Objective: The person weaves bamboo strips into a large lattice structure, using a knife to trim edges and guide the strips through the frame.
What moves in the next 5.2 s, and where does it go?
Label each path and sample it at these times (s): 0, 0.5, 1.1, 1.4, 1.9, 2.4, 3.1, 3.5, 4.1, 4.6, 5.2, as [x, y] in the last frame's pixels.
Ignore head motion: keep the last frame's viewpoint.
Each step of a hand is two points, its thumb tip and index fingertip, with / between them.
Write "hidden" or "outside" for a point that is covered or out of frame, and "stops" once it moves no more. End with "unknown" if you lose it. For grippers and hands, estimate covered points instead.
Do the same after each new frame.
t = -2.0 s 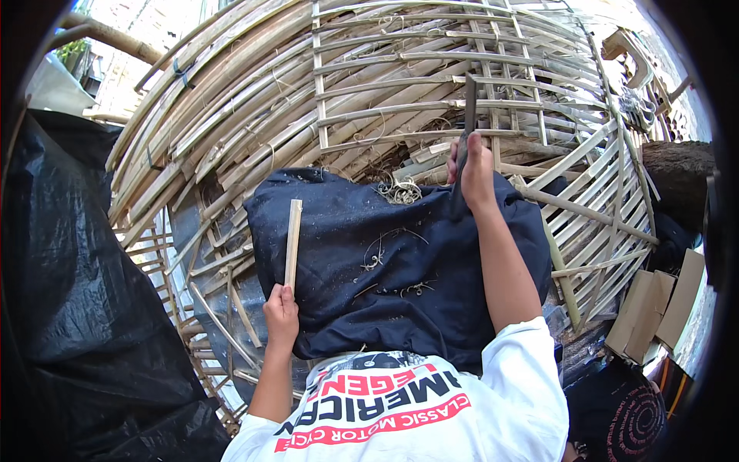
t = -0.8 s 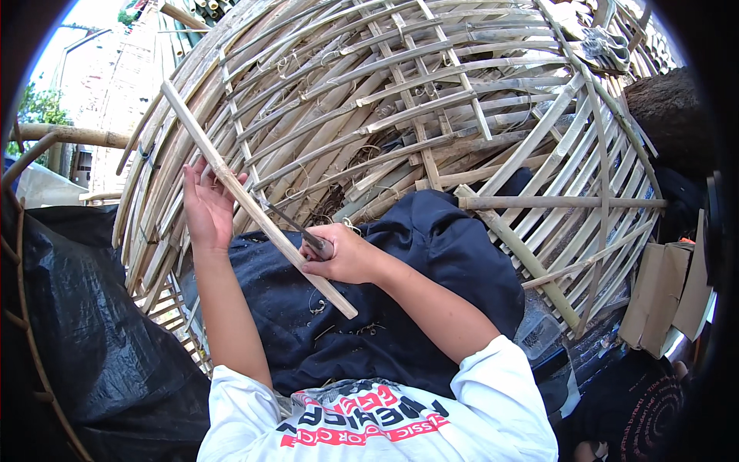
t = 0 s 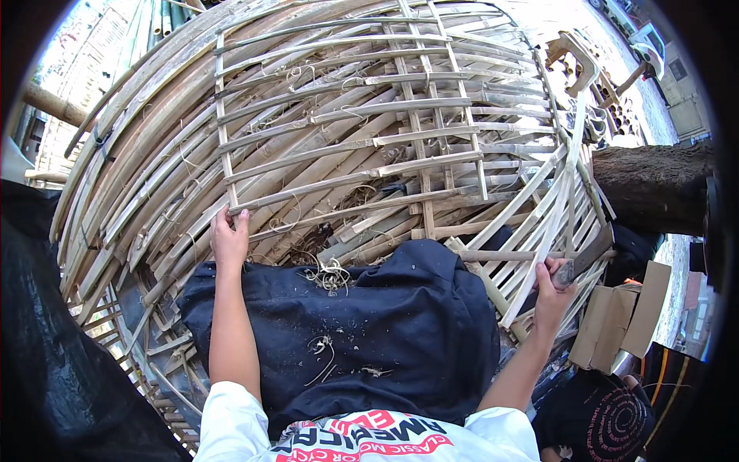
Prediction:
knife with metal handle: [568, 271] [555, 259] [567, 301] [569, 323] [560, 327] [527, 375] [517, 386] [514, 406] [548, 418] [549, 395] [490, 305]
single bamboo strip: [559, 208] [529, 185] [508, 192] [530, 217] [515, 226] [469, 253] [477, 298] [478, 317] [492, 341] [466, 358] [437, 289]
small bamboo lattice panel: [344, 113] [353, 115] [350, 113] [358, 105] [359, 98] [359, 106] [359, 111] [347, 110] [336, 78] [331, 78] [328, 81]
left hand: [244, 212]/[228, 209] [247, 210]/[240, 224] [216, 198]/[222, 215] [218, 193]/[229, 202] [240, 207]/[238, 194] [235, 218]/[231, 195] [246, 249]/[242, 214] [200, 211]/[206, 190] [114, 142]/[126, 138] [105, 134]/[119, 127] [122, 156]/[132, 155]
right hand: [540, 265]/[550, 269] [521, 248]/[531, 256] [521, 291]/[536, 293] [533, 308]/[545, 313] [518, 315]/[533, 319] [483, 366]/[500, 366] [479, 378]/[492, 380] [478, 399]/[491, 399] [513, 438]/[529, 424] [515, 419]/[528, 401] [441, 339]/[460, 329]

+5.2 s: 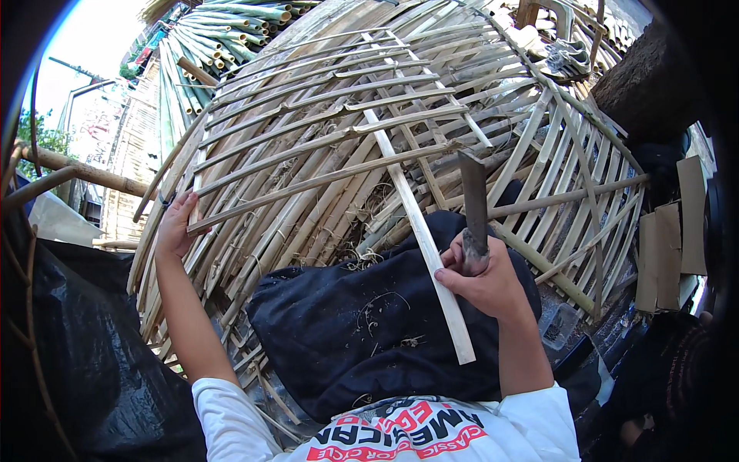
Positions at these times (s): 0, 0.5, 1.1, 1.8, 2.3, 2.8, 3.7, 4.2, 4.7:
knife with metal handle: [475, 231] [401, 198] [396, 171] [397, 175] [419, 170] [421, 167] [427, 180] [419, 169] [421, 164]
single bamboo strip: [418, 225] [366, 173] [362, 143] [358, 144] [362, 142] [358, 139] [350, 123] [339, 113] [340, 105]
left hand: [192, 192]/[199, 192] [195, 194]/[202, 192] [214, 208]/[216, 205] [385, 233]/[389, 225] [397, 232]/[396, 229] [398, 234]/[396, 227] [384, 191]/[386, 185] [378, 180]/[383, 179] [375, 164]/[379, 160]
right hand: [436, 271]/[453, 260] [387, 217]/[397, 215] [376, 180]/[385, 182] [376, 184]/[386, 187] [387, 176]/[398, 180] [385, 167]/[401, 175] [387, 184]/[402, 182] [388, 183]/[402, 178] [399, 177]/[411, 174]

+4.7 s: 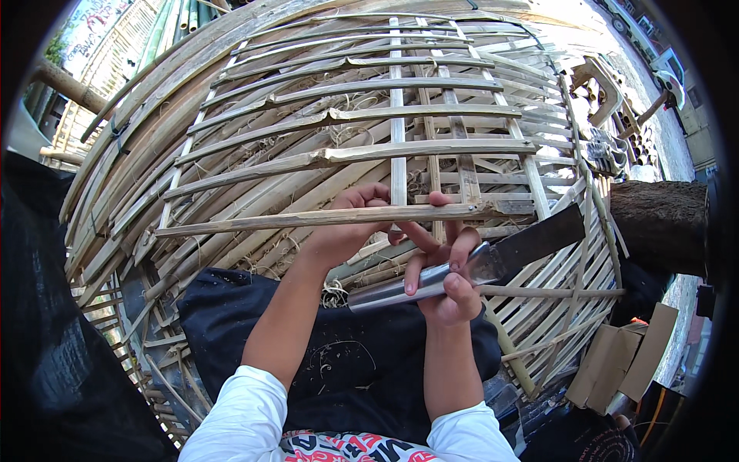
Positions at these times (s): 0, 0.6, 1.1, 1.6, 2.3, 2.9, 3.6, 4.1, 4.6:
knife with metal handle: [476, 266] [481, 262] [493, 246] [486, 251] [469, 250] [467, 246] [447, 231] [440, 226] [439, 226]
single bamboo strip: [397, 118] [399, 121] [418, 124] [423, 128] [423, 138] [421, 133] [417, 113] [416, 120] [415, 121]
small bamboo lattice panel: [352, 113] [362, 119] [382, 122] [388, 127] [384, 132] [382, 126] [381, 113] stops
left hand: [399, 211]/[402, 203] [397, 213]/[400, 200] [420, 217]/[422, 205] [422, 206]/[435, 204] [395, 209]/[420, 210] [412, 265]/[400, 250] [423, 154]/[397, 159] stops
right hand: [446, 276]/[453, 263] [457, 240]/[473, 245] [468, 227]/[485, 229] [462, 231]/[475, 232] [454, 230]/[464, 229] [454, 229]/[462, 232] [427, 219]/[436, 221] [418, 219]/[427, 223] [418, 219]/[427, 224]

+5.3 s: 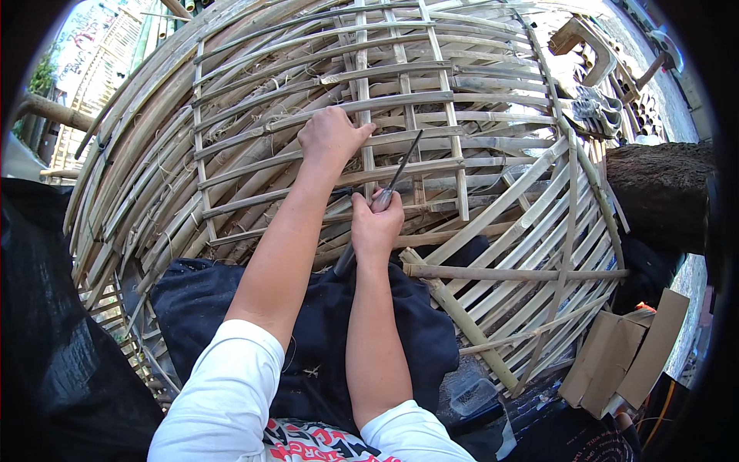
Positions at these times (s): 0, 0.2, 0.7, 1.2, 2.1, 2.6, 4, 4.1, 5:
knife with metal handle: [383, 199] [383, 199] [383, 199] [383, 197] [380, 197] [511, 241] [478, 269] stops
single bamboo strip: [364, 92] [361, 89] [362, 89] [362, 92] [357, 91] [352, 118] [365, 118] [365, 118] [370, 125]
small bamboo lattice panel: [329, 90] [323, 88] [320, 90] [320, 94] [317, 107] [303, 121] [305, 125] [305, 125] [310, 135]
left hand: [371, 129]/[346, 131] [371, 128]/[344, 132] [374, 128]/[354, 125] [375, 126]/[359, 129] [365, 123]/[355, 119] [340, 190]/[345, 178] [369, 156]/[358, 159] [370, 156]/[358, 159] [381, 157]/[366, 165]
right hand: [360, 193]/[374, 199] [359, 192]/[373, 199] [360, 194]/[375, 200] [364, 198]/[380, 201] [365, 194]/[376, 195] [500, 234]/[513, 239] [401, 217]/[409, 212] [403, 217]/[410, 211] [413, 225]/[417, 213]

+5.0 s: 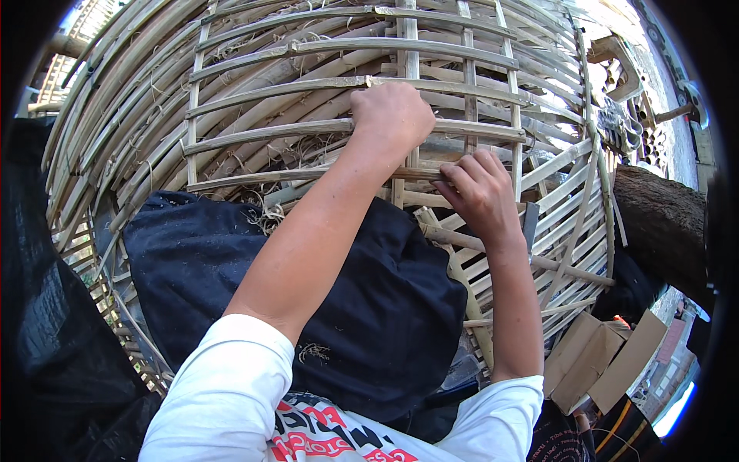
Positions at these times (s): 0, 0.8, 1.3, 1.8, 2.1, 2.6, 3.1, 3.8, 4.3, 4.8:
single bamboo strip: [412, 69] [400, 72] [396, 69] [400, 77] [400, 79] [398, 79] [396, 78] [394, 77] [394, 76] [401, 79]
small bamboo lattice panel: [354, 60] [354, 63] [350, 59] [350, 68] [350, 69] [347, 69] [343, 68] [343, 67] [339, 66] [341, 72]
left hand: [420, 105]/[398, 110] [410, 104]/[389, 114] [404, 103]/[380, 109] [409, 107]/[384, 116] [409, 107]/[383, 117] [406, 107]/[384, 118] [405, 108]/[379, 120] [401, 110]/[378, 119] [401, 110]/[380, 118] [408, 111]/[387, 120]
right hand: [441, 184]/[450, 173] [429, 183]/[444, 176] [422, 180]/[438, 172] [419, 182]/[434, 173] [418, 180]/[432, 171] [415, 181]/[429, 171] [409, 181]/[424, 171] [410, 181]/[419, 168] [402, 177]/[421, 171] [409, 178]/[427, 172]

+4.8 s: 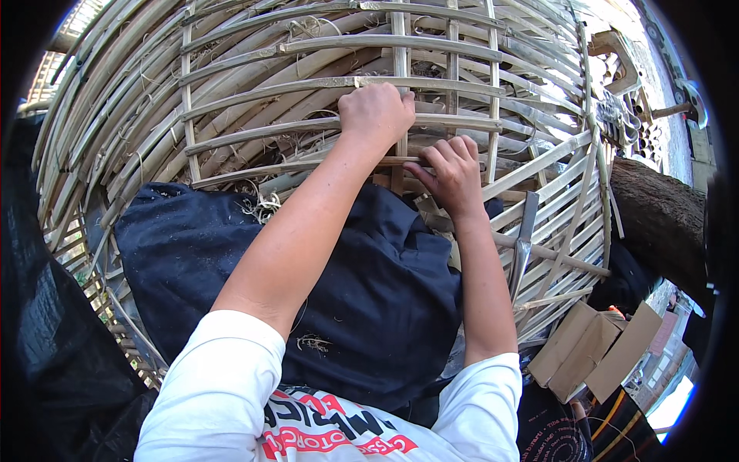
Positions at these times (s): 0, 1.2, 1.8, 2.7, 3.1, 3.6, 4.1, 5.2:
single bamboo strip: [401, 65] [399, 56] [397, 34] stops
small bamboo lattice panel: [341, 55] [335, 46] [318, 44] [328, 42] stops
left hand: [407, 97]/[385, 106] [414, 104]/[381, 108] [210, 273]/[192, 243] [182, 289]/[170, 276] stops
right hand: [409, 165]/[427, 158] [409, 164]/[409, 152] [417, 179]/[439, 149] [393, 174]/[422, 154] [392, 162]/[416, 148] [396, 159]/[415, 151] [400, 160]/[418, 150] [402, 161]/[419, 144]

